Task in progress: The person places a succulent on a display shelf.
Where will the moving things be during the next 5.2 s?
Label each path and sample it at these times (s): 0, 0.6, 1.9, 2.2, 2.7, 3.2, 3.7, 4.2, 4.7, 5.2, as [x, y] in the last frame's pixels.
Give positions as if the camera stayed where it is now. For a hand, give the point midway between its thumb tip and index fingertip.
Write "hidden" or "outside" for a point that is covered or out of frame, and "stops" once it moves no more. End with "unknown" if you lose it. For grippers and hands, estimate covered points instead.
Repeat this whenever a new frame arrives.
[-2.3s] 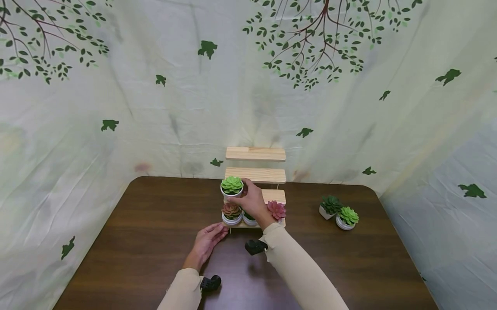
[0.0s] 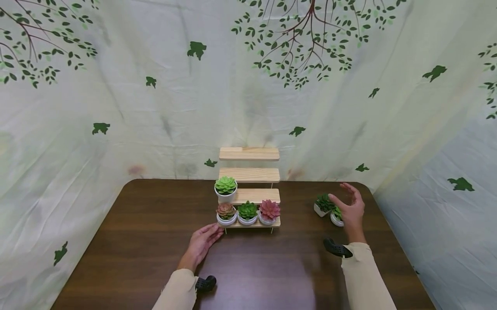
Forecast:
light green succulent in small ridged white pot: [337, 217] [337, 217] [340, 215] [341, 216] [339, 220] [334, 221] [316, 214] [297, 207] [285, 198] [269, 188]
right hand: [330, 189] [343, 210] [333, 217] [334, 218] [333, 221] [327, 222] [310, 217] [292, 210] [280, 199] [264, 189]

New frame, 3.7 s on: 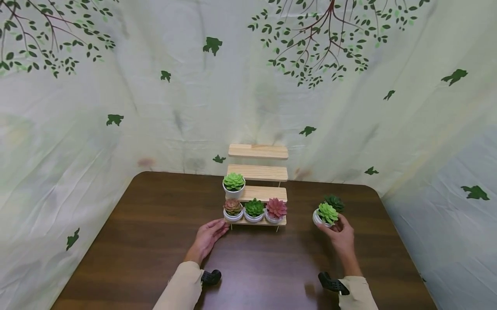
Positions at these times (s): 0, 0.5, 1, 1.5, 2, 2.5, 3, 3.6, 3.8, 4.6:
light green succulent in small ridged white pot: [325, 215] [307, 207] [296, 197] [280, 187] [269, 182] [262, 182] [257, 184] stops
right hand: [317, 217] [300, 210] [288, 198] [272, 188] [262, 184] [254, 184] stops

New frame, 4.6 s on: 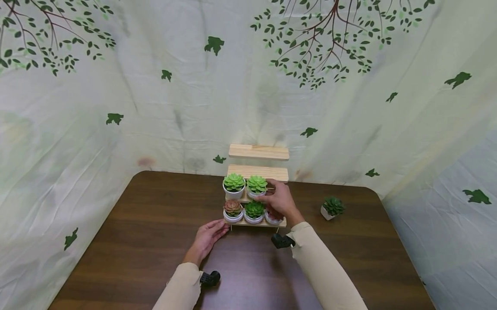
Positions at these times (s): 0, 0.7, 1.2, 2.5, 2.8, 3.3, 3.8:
right hand: [253, 188] [249, 190] [257, 188] [320, 193] [331, 200] [328, 210] [323, 211]

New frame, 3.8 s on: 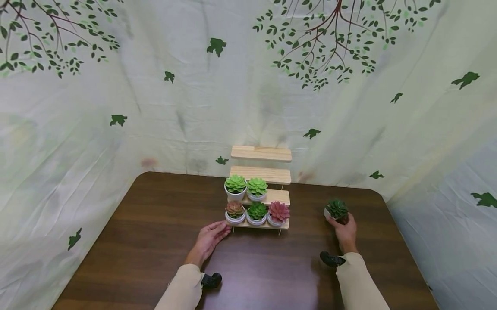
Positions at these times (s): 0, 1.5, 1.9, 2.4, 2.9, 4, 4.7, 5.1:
dark green succulent in square white pot: [335, 211] [327, 214] [322, 208] [314, 200] [305, 193] [288, 187] [281, 189] [279, 187]
right hand: [326, 213] [320, 214] [315, 209] [308, 202] [299, 196] [285, 190] [279, 192] [278, 191]

